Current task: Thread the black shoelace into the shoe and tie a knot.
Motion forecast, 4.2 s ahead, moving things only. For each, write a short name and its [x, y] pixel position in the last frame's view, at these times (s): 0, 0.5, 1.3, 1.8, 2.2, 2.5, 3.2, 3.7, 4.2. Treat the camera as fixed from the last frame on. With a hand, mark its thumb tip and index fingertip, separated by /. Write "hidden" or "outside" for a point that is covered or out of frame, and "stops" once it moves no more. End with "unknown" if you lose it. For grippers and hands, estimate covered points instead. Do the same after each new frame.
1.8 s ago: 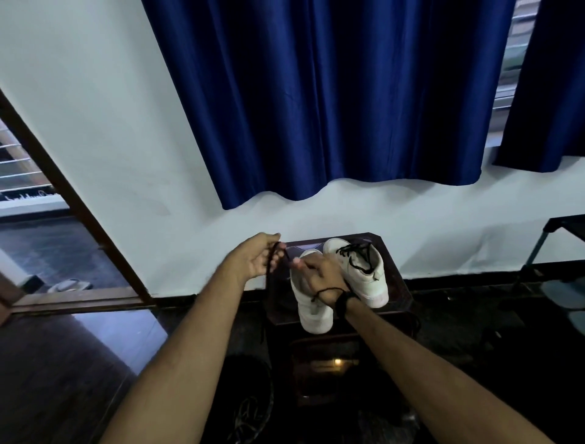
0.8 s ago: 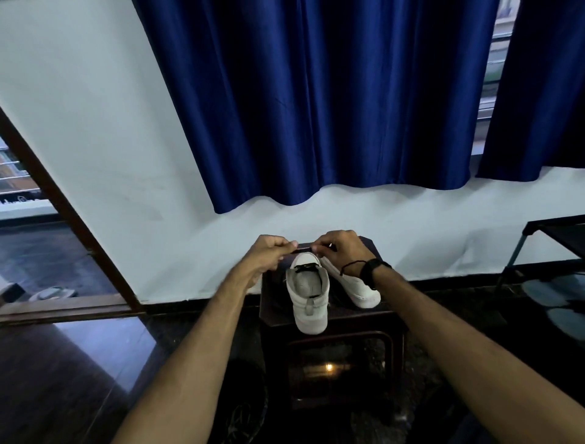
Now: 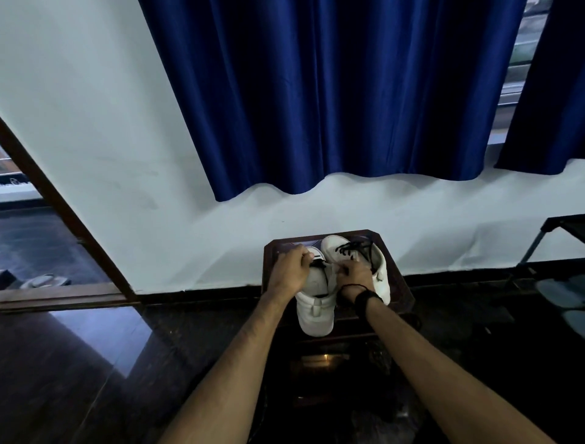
black shoelace: [316, 262] [325, 264] [325, 270] [322, 271] [326, 267] [318, 262] [354, 239] [323, 262] [316, 263]
left hand: [310, 254]/[308, 260] [315, 261]/[313, 266] [320, 266]/[315, 270] [318, 264]/[314, 270] [321, 265]/[316, 272] [307, 281]/[305, 257] [299, 275]/[292, 272] [299, 274]/[293, 267] [298, 273]/[296, 267]
right hand: [338, 269]/[337, 271] [338, 278]/[330, 277] [329, 271]/[327, 270] [327, 269]/[324, 274] [330, 271]/[326, 273] [356, 246]/[350, 248] [371, 223]/[368, 226] [346, 256]/[347, 258] [341, 241]/[348, 253]

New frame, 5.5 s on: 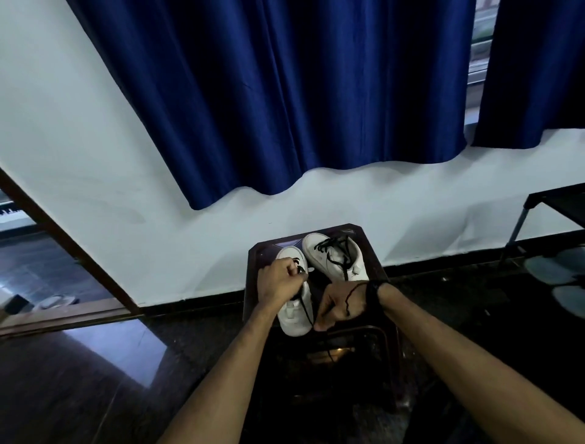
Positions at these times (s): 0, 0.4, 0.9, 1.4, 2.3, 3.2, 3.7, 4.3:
black shoelace: [304, 302] [296, 273] [301, 266] [294, 266] [294, 257] [283, 266] [282, 266] [274, 273]
left hand: [306, 275]/[294, 280] [296, 277]/[284, 285] [300, 278]/[291, 281] [302, 283]/[296, 287] [273, 257]/[275, 273] [274, 272]/[277, 271] [266, 280]/[267, 276] [267, 274]/[272, 275]
right hand: [316, 325]/[321, 327] [304, 274]/[308, 278] [308, 229]/[311, 237] [306, 281]/[312, 284] [299, 229]/[298, 227] [271, 244]/[269, 249] [292, 262]/[288, 260] [277, 265]/[282, 264]

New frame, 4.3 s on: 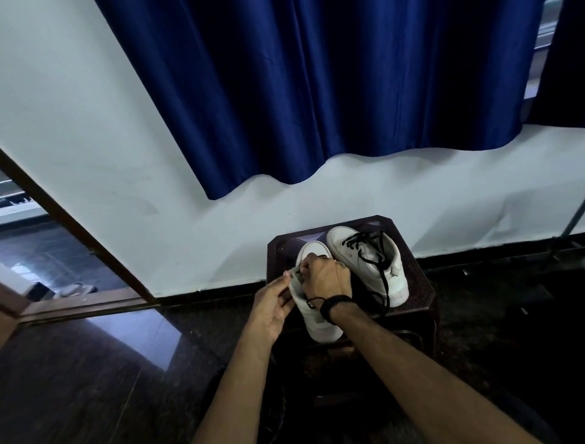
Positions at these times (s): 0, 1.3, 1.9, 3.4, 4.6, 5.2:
white sneaker: [314, 298] [298, 302] [302, 298] [311, 297] stops
left hand: [292, 274]/[297, 274] [261, 275]/[266, 279] [281, 286]/[282, 293] [303, 276]/[287, 282] [290, 264]/[293, 275] [281, 278]/[286, 279]
right hand: [303, 264]/[308, 262] [299, 290]/[310, 266] [319, 286]/[318, 263] [323, 266]/[341, 261] [344, 248]/[361, 225] [302, 267]/[294, 263]

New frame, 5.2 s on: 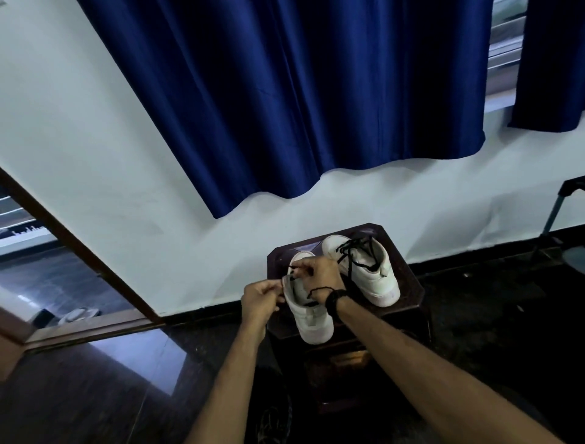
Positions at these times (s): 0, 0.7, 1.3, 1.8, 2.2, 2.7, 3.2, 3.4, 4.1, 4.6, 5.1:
black shoelace: [294, 269] [297, 272] [298, 269] [295, 276] [299, 274] [299, 274] [300, 271] [296, 272] [292, 270] [277, 265] [310, 265]
left hand: [280, 285]/[285, 286] [285, 289]/[284, 285] [280, 281]/[284, 283] [283, 292]/[277, 300] [267, 271]/[274, 272] [289, 288]/[280, 287] [259, 290]/[263, 299] [277, 293]/[279, 318] [253, 252]/[251, 267] [254, 251]/[257, 247] [310, 248]/[318, 252]
right hand: [298, 273]/[291, 270] [295, 279]/[297, 283] [288, 276]/[298, 274] [296, 281]/[307, 270] [321, 292]/[337, 267] [320, 286]/[334, 270] [329, 279]/[353, 256] [327, 281]/[339, 258] [329, 279]/[331, 260] [298, 268]/[293, 283] [303, 257]/[302, 256]

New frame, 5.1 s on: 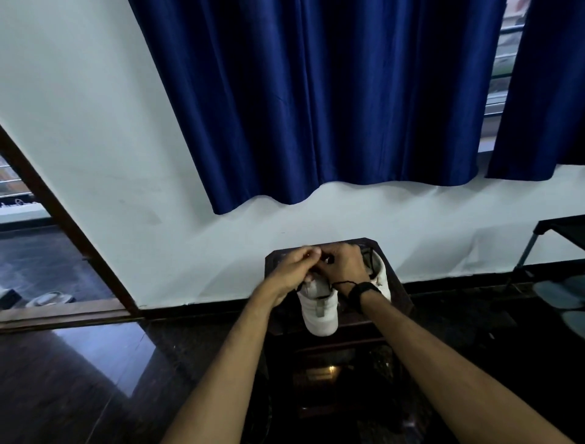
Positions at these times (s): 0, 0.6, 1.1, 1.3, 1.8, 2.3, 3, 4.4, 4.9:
left hand: [318, 250]/[324, 254] [315, 272]/[315, 273] [318, 272]/[317, 277] [317, 272]/[317, 279] [317, 269]/[314, 277] [321, 272]/[317, 278] [306, 286]/[312, 271] [298, 281]/[294, 278] [280, 233]/[289, 237]
right hand: [310, 257]/[309, 257] [326, 270]/[330, 280] [328, 272]/[328, 273] [331, 277]/[327, 272] [327, 274]/[323, 273] [328, 272]/[334, 272] [349, 253]/[343, 255] [342, 260]/[336, 270] [341, 221]/[338, 231]

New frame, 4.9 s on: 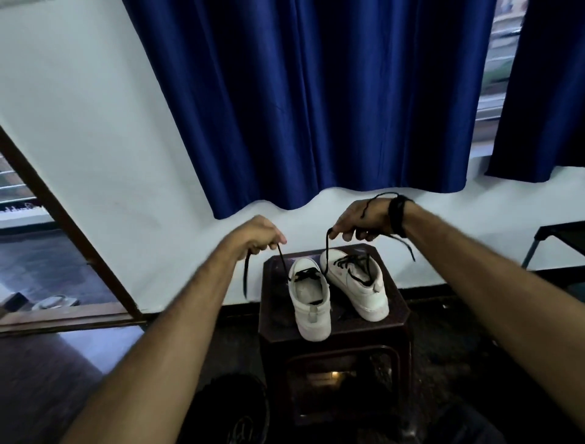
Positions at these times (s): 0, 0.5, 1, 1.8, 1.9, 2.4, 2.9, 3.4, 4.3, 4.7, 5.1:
black shoelace: [307, 273] [307, 247] [306, 231] [304, 228] [304, 227] [303, 225] [299, 217] [296, 215] [305, 228] [301, 250] [307, 245]
left hand: [275, 240]/[283, 245] [283, 162]/[286, 166] [284, 145]/[289, 151] [295, 147]/[293, 153] [295, 147]/[293, 153] [292, 140]/[289, 146] [290, 117]/[286, 125] [285, 128]/[282, 134] [249, 234]/[252, 235] [284, 210]/[313, 223] [303, 242]/[312, 245]
right hand: [334, 228]/[332, 238] [330, 176]/[331, 182] [298, 159]/[307, 166] [304, 160]/[298, 171] [302, 159]/[296, 169] [289, 306]/[289, 279] [292, 305]/[289, 279] [296, 277]/[300, 269] [304, 210]/[301, 224] [292, 219]/[296, 232] [309, 223]/[303, 223]

